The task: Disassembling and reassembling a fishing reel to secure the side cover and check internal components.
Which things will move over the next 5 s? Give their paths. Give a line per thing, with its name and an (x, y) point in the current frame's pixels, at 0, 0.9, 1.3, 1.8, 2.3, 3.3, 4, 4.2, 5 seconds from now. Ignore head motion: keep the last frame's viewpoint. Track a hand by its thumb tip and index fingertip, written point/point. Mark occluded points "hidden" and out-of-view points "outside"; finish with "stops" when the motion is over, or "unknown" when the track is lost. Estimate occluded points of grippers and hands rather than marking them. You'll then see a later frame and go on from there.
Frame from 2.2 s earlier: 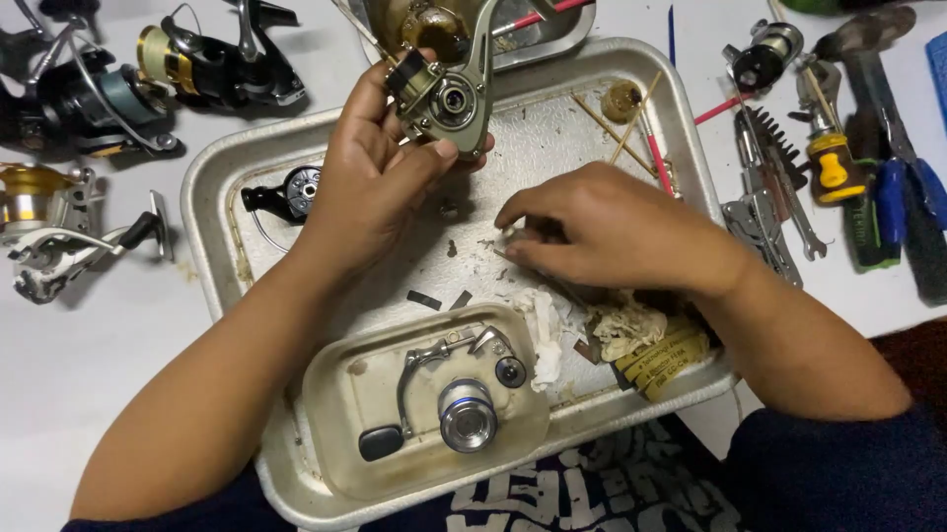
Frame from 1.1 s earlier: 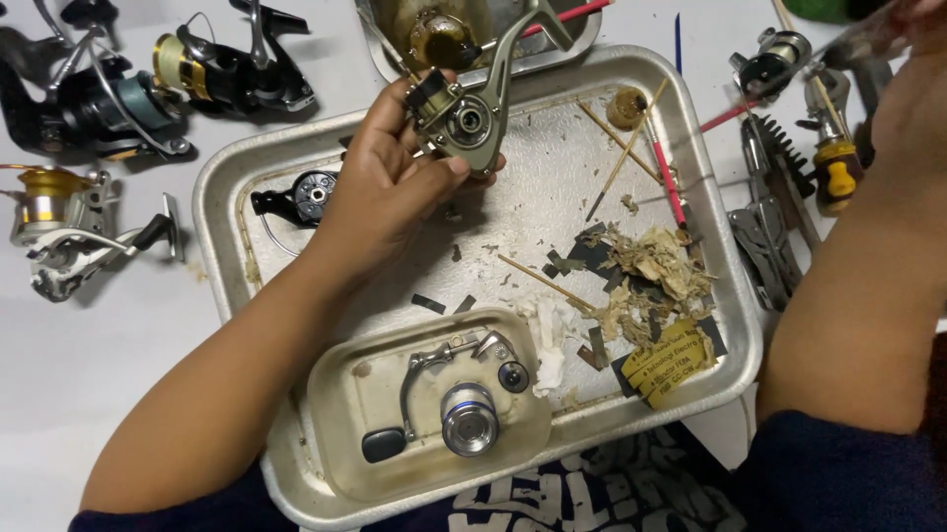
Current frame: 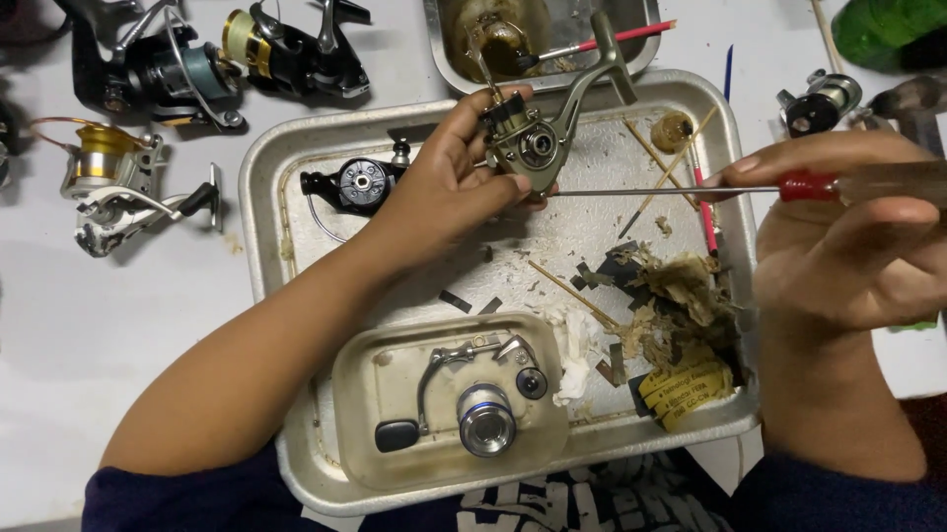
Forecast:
long screwdriver with clear and red handle: (769, 188) (748, 208) (760, 204) (762, 181) (747, 197) (742, 198) (740, 209) (829, 185) (791, 167)
left hand: (525, 182)/(510, 93) (528, 185)/(483, 95) (538, 205)/(494, 109) (539, 207)/(495, 111) (538, 207)/(490, 108) (533, 205)/(508, 110) (538, 202)/(514, 109) (522, 183)/(496, 99) (544, 202)/(519, 113)
right hand: (915, 219)/(798, 190) (775, 219)/(784, 184) (864, 241)/(853, 188) (858, 179)/(861, 157) (847, 219)/outside (789, 203)/(935, 143) (774, 210)/(940, 169) outside/(926, 152) (902, 182)/(907, 123)

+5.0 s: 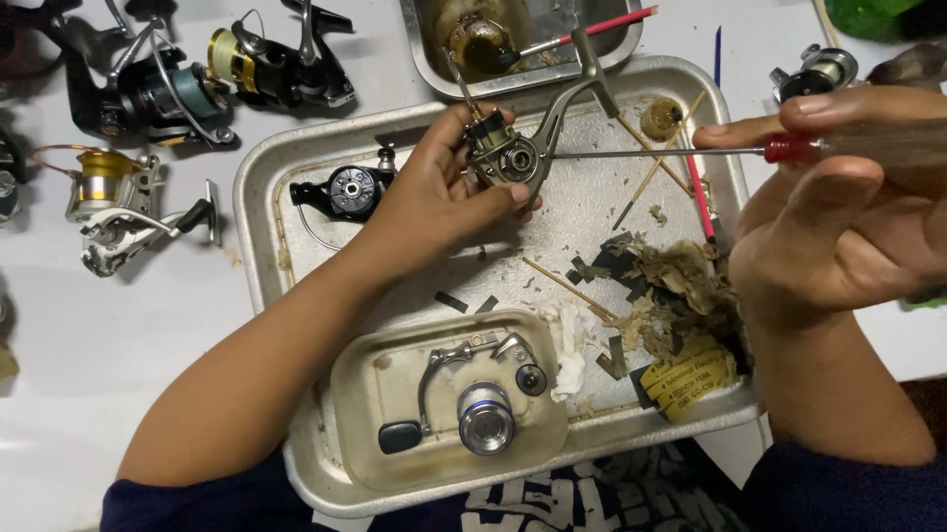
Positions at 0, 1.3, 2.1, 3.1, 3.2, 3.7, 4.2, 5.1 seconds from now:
olive-gray fishing reel body: (513, 157) (470, 128) (509, 156) (518, 162) (518, 161) (521, 142) (507, 118) (520, 144)
long screwdriver with clear and red handle: (762, 151) (730, 118) (753, 119) (758, 131) (754, 127) (823, 63) (797, 20) (755, 38)
left hand: (526, 200)/(500, 112) (515, 169)/(459, 106) (531, 204)/(505, 129) (538, 206)/(520, 136) (535, 204)/(519, 136) (541, 199)/(524, 108) (529, 172)/(516, 80) (534, 194)/(526, 113)
right hand: (871, 159)/(876, 98) (835, 145)/(875, 74) (857, 127)/(866, 66) (901, 150)/outside (896, 147)/outside outside outside (892, 7)/outside

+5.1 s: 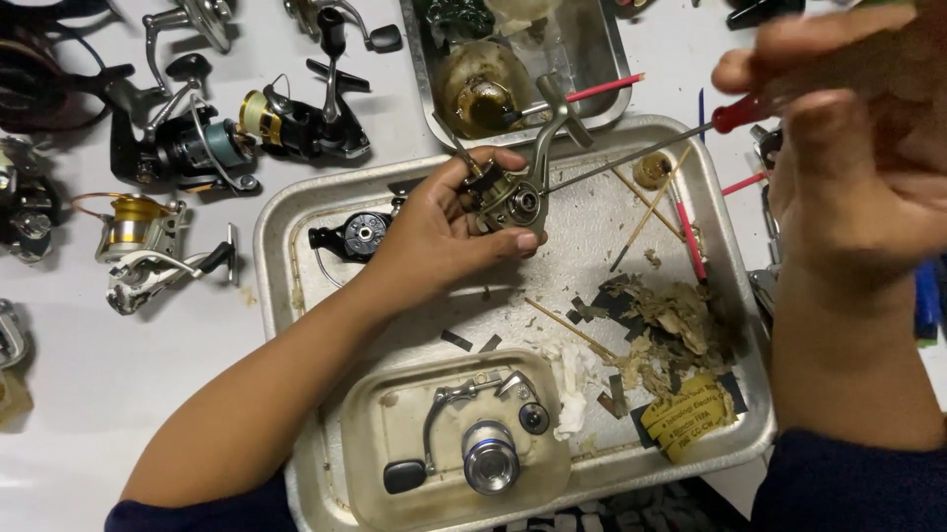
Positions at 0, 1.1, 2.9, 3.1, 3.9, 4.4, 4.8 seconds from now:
long screwdriver with clear and red handle: (715, 123) (718, 119) (718, 113) (726, 109) (765, 90) (698, 135) (696, 131)
left hand: (530, 245)/(522, 172) (528, 245)/(520, 175) (527, 239)/(512, 172) (524, 234)/(508, 165) stops
right hand: (821, 105)/(795, 58) (778, 80)/(789, 78) (816, 76)/(787, 116) unknown

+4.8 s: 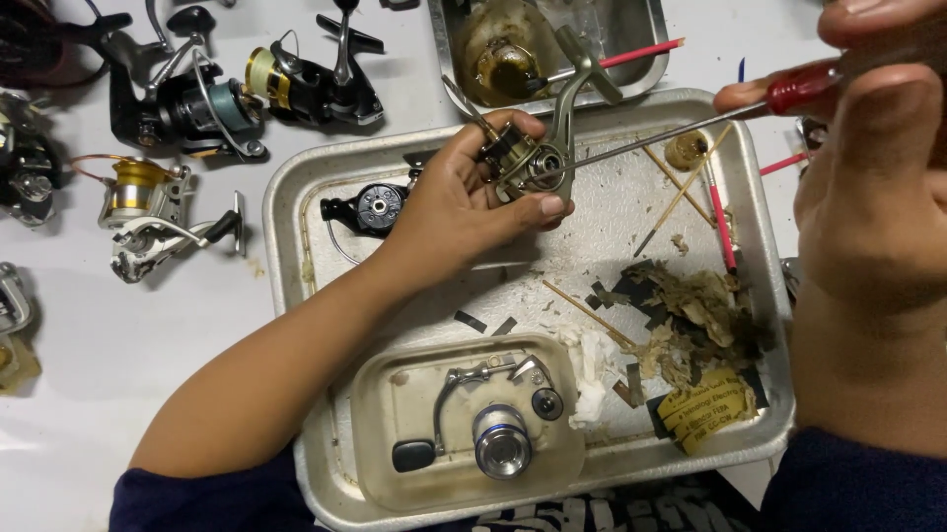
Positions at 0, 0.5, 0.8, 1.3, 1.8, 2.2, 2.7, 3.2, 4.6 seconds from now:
olive-gray fishing reel body: (540, 163) (539, 164) (541, 167) (540, 168) (548, 180) stops
long screwdriver with clear and red handle: (769, 103) (753, 128) (780, 116) (760, 126) (764, 155) (755, 153) (758, 132) (758, 138) (762, 119)
left hand: (556, 211)/(541, 137) (552, 214)/(542, 140) (557, 214)/(546, 140) (556, 215)/(545, 141) (566, 228)/(554, 152) (571, 238)/(561, 159) (570, 235)/(560, 159) (569, 232)/(559, 159) (572, 228)/(558, 157)
right hand: (907, 83)/(854, 21) (892, 113)/(840, 47) (937, 118)/(874, 29) (914, 112)/(852, 22) (869, 143)/(834, 80) (889, 111)/(859, 77) outside/(869, 27) (904, 105)/(874, 70) (912, 99)/(852, 9)

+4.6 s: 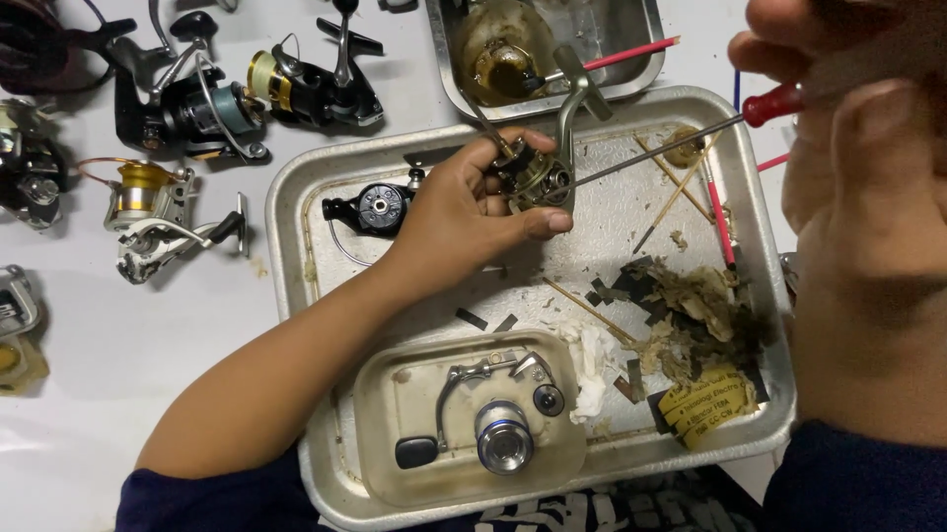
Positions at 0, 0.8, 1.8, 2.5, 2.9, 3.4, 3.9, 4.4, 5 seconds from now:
olive-gray fishing reel body: (546, 179) (539, 172) (539, 177) (537, 176) (530, 164) (530, 162) (527, 166) (475, 116) (459, 108)
long screwdriver with clear and red handle: (746, 115) (751, 120) (755, 135) (749, 132) (741, 118) (752, 118) (747, 120) (755, 65) (613, 97)
left hand: (565, 226)/(550, 156) (560, 221)/(546, 152) (559, 222)/(542, 154) (560, 222)/(543, 154) (557, 214)/(538, 146) (557, 212)/(539, 138) (560, 216)/(539, 143) (506, 147)/(470, 91) (466, 127)/(440, 73)
right hand: (887, 94)/(831, 6) (855, 91)/(822, 55) (824, 106)/(801, 77) (847, 97)/(834, 66) (886, 97)/(811, 36) (871, 87)/(824, 54) (855, 97)/(797, 67) (881, 33)/(815, 28) (631, 74)/(647, 33)

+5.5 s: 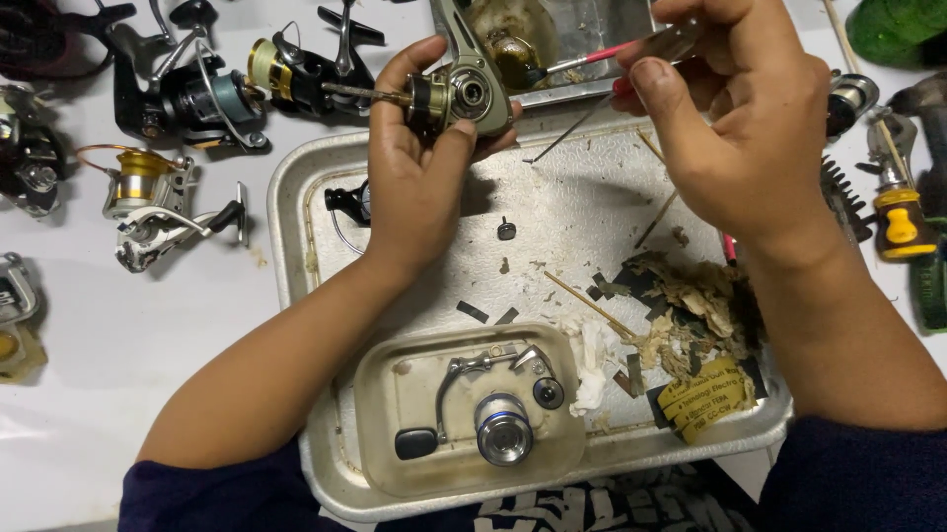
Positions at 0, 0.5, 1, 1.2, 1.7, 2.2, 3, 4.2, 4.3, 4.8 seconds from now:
olive-gray fishing reel body: (465, 95) (462, 93) (467, 102) (467, 105) (530, 144) (547, 161) (552, 169) (554, 174) stops
long screwdriver with clear and red handle: (618, 89) (580, 131) (617, 160) (620, 161) (629, 141) (620, 160) (646, 154) (934, 101) (944, 114) (828, 158)
tiny dark screw: (528, 161) (528, 161) (528, 158) (528, 156) (582, 142) (574, 156) hidden hidden hidden hidden
left hand: (469, 121)/(441, 51) (447, 140)/(436, 45) (432, 115)/(444, 54) (445, 117)/(449, 54) (536, 178)/(521, 108) (566, 203)/(552, 133) (572, 224)/(562, 145) (563, 207)/(550, 157) (566, 210)/(553, 160) (570, 217)/(558, 163)
right hand: (646, 60)/(660, 17) (582, 152)/(565, 128) (551, 169)/(533, 161) (544, 160)/(530, 134) (581, 135)/(592, 129) (576, 149)/(590, 143) (569, 166)/(583, 154) outside/(883, 48) (921, 106)/(919, 60) outside/(778, 146)

